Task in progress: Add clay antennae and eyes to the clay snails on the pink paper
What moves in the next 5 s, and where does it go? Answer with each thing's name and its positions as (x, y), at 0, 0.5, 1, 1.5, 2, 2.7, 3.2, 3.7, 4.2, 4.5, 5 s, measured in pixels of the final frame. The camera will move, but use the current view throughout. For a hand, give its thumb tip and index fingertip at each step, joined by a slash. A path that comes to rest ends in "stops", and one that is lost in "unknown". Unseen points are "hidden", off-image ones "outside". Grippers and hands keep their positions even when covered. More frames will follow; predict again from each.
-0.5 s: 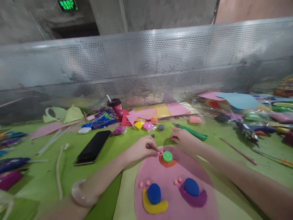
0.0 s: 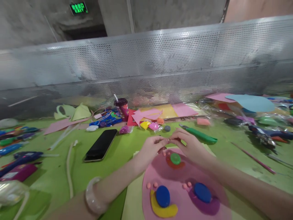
left hand: (171, 139)/(169, 144) (169, 138)/(167, 144) (170, 140)/(168, 143) (169, 139)/(167, 141) (169, 140)/(168, 141) (169, 140)/(167, 141) (170, 140)/(167, 141) (168, 137)/(168, 140) (167, 137)/(166, 140) (168, 137)/(167, 139) (164, 133)/(163, 135)
right hand: (174, 138)/(171, 143) (173, 139)/(168, 141) (173, 141)/(168, 141) (173, 140)/(169, 141) (174, 139)/(168, 139) (174, 140)/(168, 141) (173, 140)/(170, 142) (175, 137)/(170, 138) (173, 138)/(172, 141) (175, 155)/(176, 158) (187, 169)/(182, 172)

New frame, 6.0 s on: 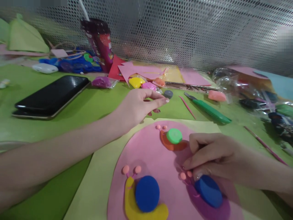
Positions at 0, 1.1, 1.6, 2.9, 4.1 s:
left hand: (168, 100)/(163, 103) (163, 99)/(160, 101) (165, 97)/(160, 102) (192, 107)/(175, 122) (168, 94)/(168, 115)
right hand: (192, 174)/(181, 173) (202, 157)/(209, 179) (203, 164)/(204, 185) (190, 117)/(179, 117) (199, 121)/(195, 125)

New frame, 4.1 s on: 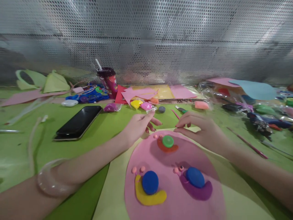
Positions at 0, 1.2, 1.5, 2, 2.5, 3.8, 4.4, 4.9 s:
green utility knife: (185, 112) (185, 112) (185, 112) (185, 112) (185, 112) (207, 106) (187, 149) (185, 151)
tiny black clay dot: (175, 130) (176, 170) stops
left hand: (157, 112)/(160, 126) (157, 113)/(160, 128) (158, 113)/(160, 128) (157, 112)/(159, 127) (179, 148)/(176, 146) (182, 176)/(180, 169) (169, 150)/(169, 147) unknown
right hand: (178, 127)/(177, 131) (178, 167)/(180, 174) (176, 167)/(179, 175) (178, 132)/(174, 135) (182, 119)/(178, 116) (200, 99)/(196, 109) (182, 132)/(196, 138) (181, 133)/(195, 140)

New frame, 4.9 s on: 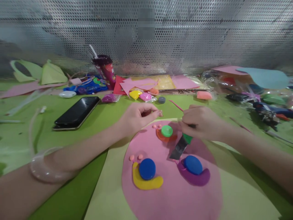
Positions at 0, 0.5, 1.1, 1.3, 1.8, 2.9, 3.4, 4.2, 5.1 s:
green utility knife: (185, 140) (187, 136) (188, 134) (188, 136) (191, 136) (190, 135) (191, 135) (196, 111) (197, 111)
right hand: (181, 123)/(196, 129) (183, 120)/(200, 125) (183, 120)/(197, 125) (183, 120)/(196, 125) (185, 123)/(197, 125) (184, 121)/(198, 125) (183, 122)/(197, 127) (191, 101)/(205, 108) (194, 102)/(205, 108)

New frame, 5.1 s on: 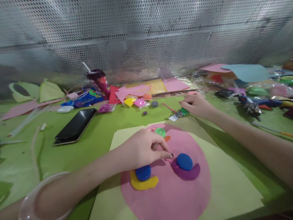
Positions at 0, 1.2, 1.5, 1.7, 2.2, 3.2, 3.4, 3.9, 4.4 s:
green utility knife: (183, 112) (198, 106) stops
small dark gray clay lump: (145, 113) (147, 111) (150, 111) (148, 112) (152, 109) (151, 110) (152, 111) (150, 111) (148, 112)
left hand: (172, 156)/(167, 157) (148, 114)/(149, 111) (150, 114)/(152, 111) (149, 114)/(151, 112) (150, 111)/(152, 109) (150, 114)/(157, 109) (152, 115)/(158, 115) (151, 114)/(153, 117) (149, 114)/(152, 118)
right hand: (182, 103)/(192, 107) (177, 103)/(176, 101) (150, 110)/(153, 114) (150, 111)/(151, 115) (154, 106)/(153, 113) (156, 109)/(152, 110) (157, 109)/(155, 113) (157, 106)/(156, 110) (154, 111)/(151, 113)

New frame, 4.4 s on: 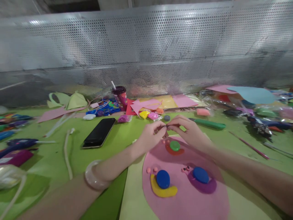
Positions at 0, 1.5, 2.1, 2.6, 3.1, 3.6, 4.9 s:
left hand: (166, 128)/(168, 131) (167, 128)/(169, 130) (166, 127)/(167, 129) (167, 126)/(169, 126) (166, 125)/(166, 124) (158, 130)/(159, 130) (167, 124)/(166, 127)

